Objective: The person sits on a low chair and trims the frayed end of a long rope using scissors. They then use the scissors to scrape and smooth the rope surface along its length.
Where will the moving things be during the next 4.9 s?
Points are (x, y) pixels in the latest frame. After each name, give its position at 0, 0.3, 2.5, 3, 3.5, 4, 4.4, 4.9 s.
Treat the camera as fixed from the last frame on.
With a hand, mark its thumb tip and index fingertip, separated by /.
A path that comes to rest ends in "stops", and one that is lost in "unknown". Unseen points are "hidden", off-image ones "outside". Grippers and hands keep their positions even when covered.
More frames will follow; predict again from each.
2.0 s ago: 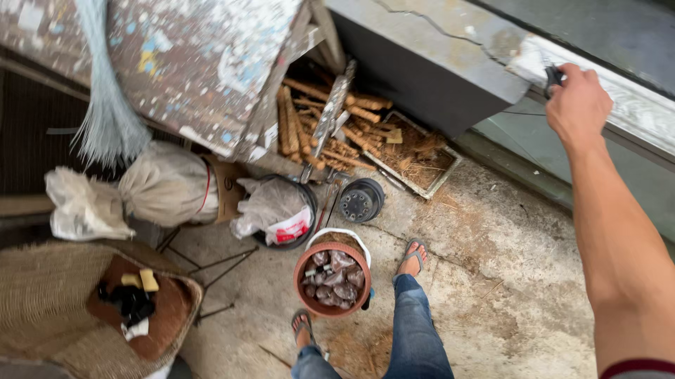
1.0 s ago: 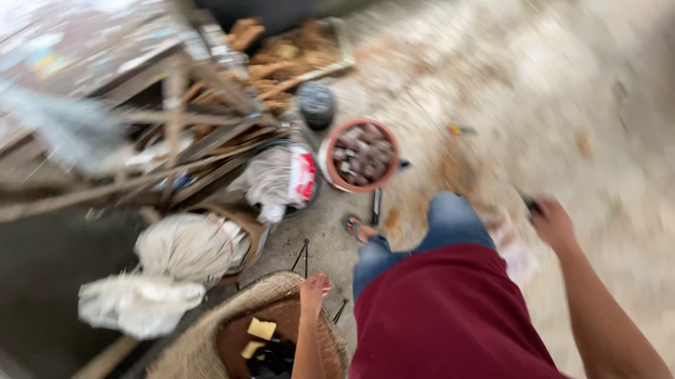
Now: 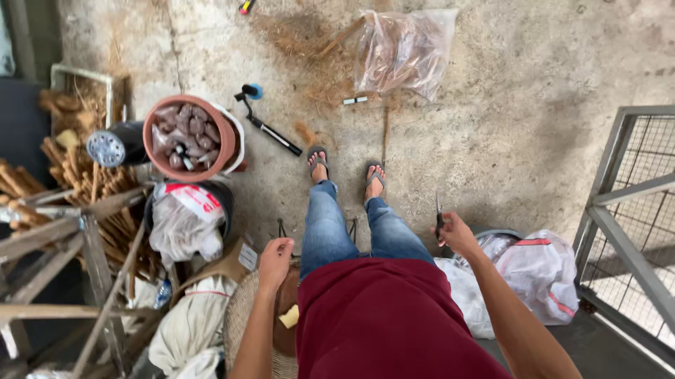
black and orange scissors: (439, 221) (433, 207) hidden hidden hidden (435, 163) (410, 179) (404, 182)
coir rope-wrapped pole: (340, 39) (340, 39) hidden hidden (355, 77) (395, 115) (390, 138) (396, 155)
white spool of black thread: (355, 100) (355, 100) hidden hidden hidden (423, 160) (399, 175) (392, 182)
left hand: (292, 240)/(292, 239) (298, 189)/(296, 191) (326, 72)/(322, 75) (343, 73)/(337, 74) (348, 84)/(344, 78) (364, 128)/(366, 123) (361, 139)/(362, 133) (363, 155)/(364, 148)

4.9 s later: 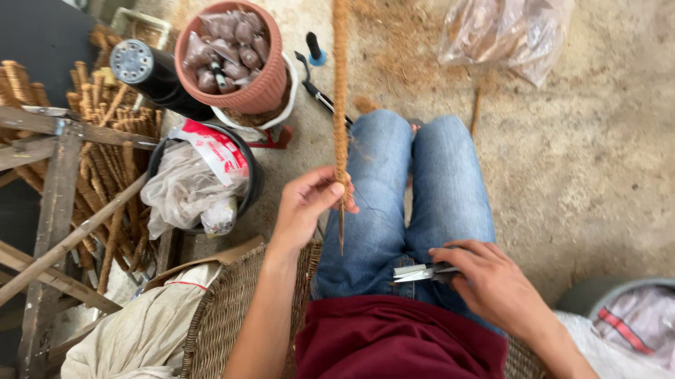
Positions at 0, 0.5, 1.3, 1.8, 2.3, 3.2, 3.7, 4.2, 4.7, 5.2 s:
black and orange scissors: (435, 274) (419, 191) (497, 159) (554, 193) (423, 272) (418, 283) stops
coir rope-wrapped pole: (341, 105) (381, 97) (414, 99) (364, 101) (366, 107) (475, 119) (492, 121) (466, 75) (481, 89) (496, 93)
white spool of black thread: (413, 272) (401, 237) (400, 220) stops
left hand: (341, 185)/(349, 175) (360, 197)/(372, 186) (378, 199)/(391, 195) (350, 184)/(357, 172) (353, 183)/(361, 173) (378, 200)/(387, 194) (386, 215)/(380, 197) (377, 195)/(388, 192) (382, 199)/(389, 203) (382, 203)/(388, 209)
right hand: (456, 281)/(440, 256) (391, 213)/(402, 185) (454, 170)/(468, 158) (556, 208)/(562, 183) (447, 291)/(445, 277) (407, 194)/(400, 180) (415, 185)/(408, 174) (411, 193)/(404, 181) (398, 201)/(404, 189) (412, 198)/(409, 194)

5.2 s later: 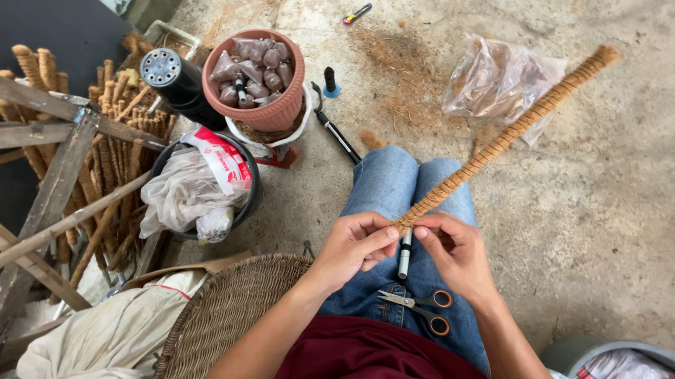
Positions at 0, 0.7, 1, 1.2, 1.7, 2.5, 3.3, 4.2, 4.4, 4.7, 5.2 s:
black and orange scissors: (418, 305) (418, 305) (418, 305) (418, 305) (418, 305) (418, 305) (423, 298) (394, 263) (393, 259) (393, 264) (393, 265)
coir rope-wrapped pole: (500, 143) (533, 230) (532, 291) (534, 304) (525, 230) (452, 242) (386, 147) (364, 128) (355, 125) (344, 121) (304, 109)
left hand: (392, 229)/(396, 236) (401, 266)/(409, 272) (414, 296)/(419, 299) (417, 301)/(418, 309) (400, 265)/(406, 269) (386, 260)/(381, 251) (320, 195)/(316, 189) (296, 194)/(293, 185) (287, 197)/(284, 186) (280, 197)/(275, 187) (259, 199)/(252, 188)
right hand: (418, 230)/(415, 225) (425, 232)/(417, 228) (410, 259)/(409, 256) (406, 274)/(400, 270) (413, 255)/(406, 255) (407, 246)/(392, 234) (444, 320)/(432, 287) (412, 264)/(377, 283) (410, 259)/(375, 279) (412, 265)/(375, 284) (407, 275)/(380, 286)

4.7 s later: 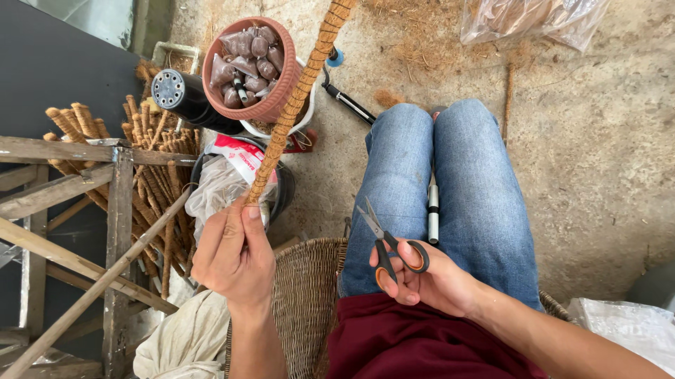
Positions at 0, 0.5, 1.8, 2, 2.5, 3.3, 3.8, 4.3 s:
black and orange scissors: (387, 242) (384, 243) (421, 267) stops
coir rope-wrapped pole: (293, 107) (245, 107) (449, 144) (448, 152) (456, 162) (509, 142) (509, 82) (422, 61)
left hand: (247, 201)/(239, 193) (222, 209)/(213, 201) (356, 214)/(344, 199) (364, 215)/(351, 200) (375, 216)/(361, 212) (376, 229)/(378, 232) (372, 212)/(376, 208) (358, 185)/(365, 194)
right hand: (407, 239)/(375, 264) (401, 251)/(380, 265) (418, 235)/(410, 225) (413, 238)/(409, 215) (381, 213)/(378, 205) (407, 220)/(387, 193) (407, 203)/(403, 198) (418, 224)/(410, 212)

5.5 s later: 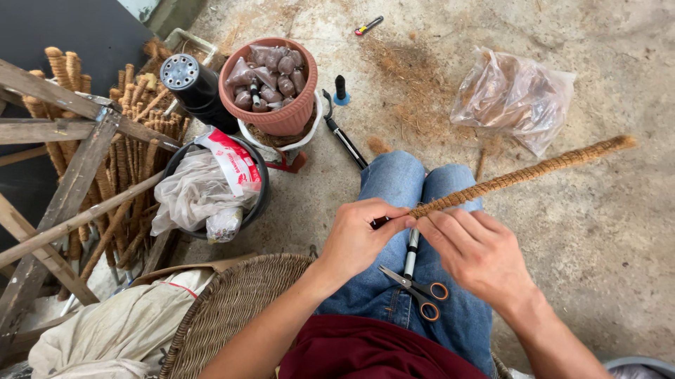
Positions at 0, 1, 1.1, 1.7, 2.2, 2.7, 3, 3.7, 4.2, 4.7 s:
coir rope-wrapped pole: (506, 180) (518, 220) (519, 225) (518, 206) (550, 273) (549, 226) (547, 204) (506, 239) (540, 354) (557, 202)
left hand: (409, 222)/(406, 213) (410, 240)/(412, 235) (408, 242)/(416, 235) (413, 234)/(410, 224) (424, 270)/(428, 255) (422, 255)/(423, 239) (425, 247)/(422, 231) (416, 244)/(416, 235) (432, 292)/(431, 280) (421, 231)/(417, 221)
right hand: (444, 243)/(423, 219) (435, 233)/(426, 221) (434, 233)/(426, 222) (472, 239)/(464, 237) (436, 252)/(422, 238) (433, 245)/(425, 238) (429, 245)/(423, 231) (442, 274)/(443, 263) (464, 237)/(448, 233) (455, 272)/(438, 249)

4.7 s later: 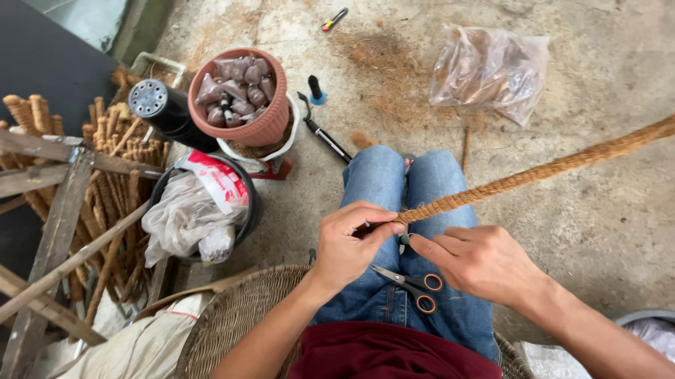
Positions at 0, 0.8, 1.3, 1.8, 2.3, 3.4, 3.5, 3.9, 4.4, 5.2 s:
coir rope-wrapped pole: (522, 179) (506, 210) (513, 236) (529, 246) (508, 263) (356, 100) (355, 87) (320, 91) (318, 92) (358, 81)
left hand: (397, 226)/(392, 217) (405, 237)/(403, 226) (416, 249)/(412, 242) (419, 256)/(419, 244) (398, 262)/(400, 248) (347, 124)/(349, 121) (347, 122)/(350, 122) (345, 141)/(349, 147) (354, 158)/(356, 161) (357, 170)/(365, 166)
right hand: (439, 261)/(418, 241) (448, 269)/(427, 246) (446, 245)/(420, 225) (435, 233)/(423, 227) (491, 180)/(485, 172) (454, 203)/(454, 206) (430, 206)/(432, 209) (418, 223)/(421, 226) (432, 222)/(434, 225) (394, 275)/(395, 265)

